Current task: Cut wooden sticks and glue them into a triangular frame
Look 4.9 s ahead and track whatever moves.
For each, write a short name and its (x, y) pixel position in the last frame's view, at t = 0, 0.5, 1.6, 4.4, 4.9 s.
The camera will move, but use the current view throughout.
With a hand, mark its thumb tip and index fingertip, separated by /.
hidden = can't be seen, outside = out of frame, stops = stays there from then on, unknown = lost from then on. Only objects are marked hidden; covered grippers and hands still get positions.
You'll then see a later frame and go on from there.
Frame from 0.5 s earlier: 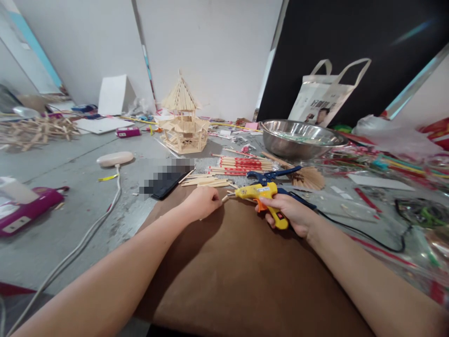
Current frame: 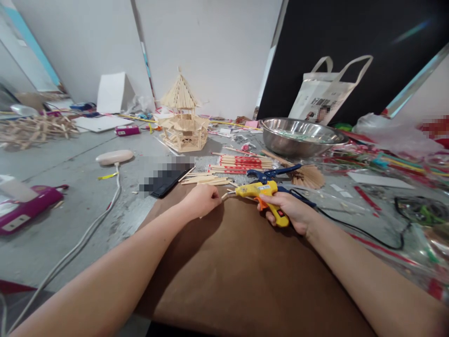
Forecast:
yellow hot glue gun: (266, 192) (266, 192) (266, 192) (327, 188) (327, 188)
yellow utility knife: hidden hidden hidden (324, 245) (351, 202)
right hand: (259, 196)/(262, 207) (259, 196)/(262, 208) (259, 196)/(262, 207) (327, 249)/(325, 244) (340, 190)/(354, 191)

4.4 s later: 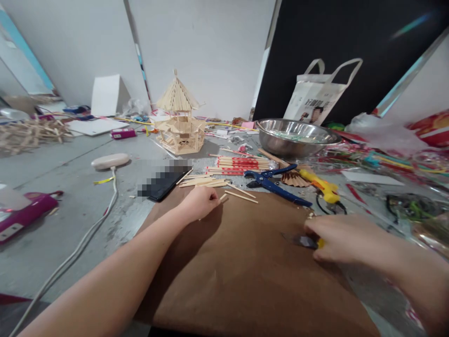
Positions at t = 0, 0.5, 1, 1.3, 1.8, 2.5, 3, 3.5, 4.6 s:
yellow utility knife: (320, 243) (345, 201) (286, 162) (269, 156) (261, 161) stops
right hand: (324, 247)/(321, 242) (334, 189)/(347, 190) (287, 151)/(293, 147) (268, 159)/(270, 150) (241, 198)/(241, 201) (240, 201)/(239, 204) stops

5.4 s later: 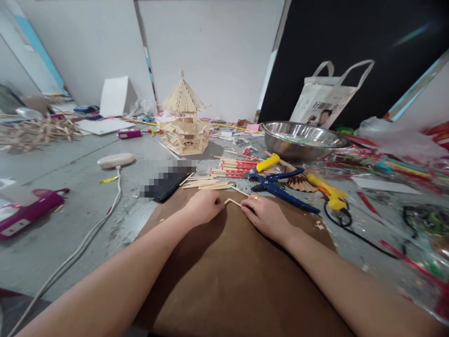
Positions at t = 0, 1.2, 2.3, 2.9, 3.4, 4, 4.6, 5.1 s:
short wooden stick: (225, 203) (225, 204) (217, 211) (225, 203) stops
left hand: (223, 204)/(218, 208) (225, 206)/(219, 208) (217, 196)/(215, 200) (224, 206)/(216, 208) stops
right hand: (243, 206)/(242, 209) (243, 205)/(241, 206) (255, 209)/(253, 210) (248, 206)/(243, 206) stops

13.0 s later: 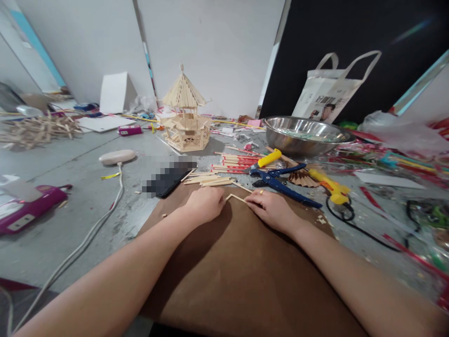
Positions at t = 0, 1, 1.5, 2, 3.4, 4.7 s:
short wooden stick: (239, 198) (239, 199) (239, 198) (239, 198) (241, 193) (242, 189)
right hand: (249, 203)/(243, 203) (249, 203)/(244, 203) (249, 203)/(243, 203) (249, 202)/(244, 203) (251, 197)/(246, 199) (252, 196)/(244, 194)

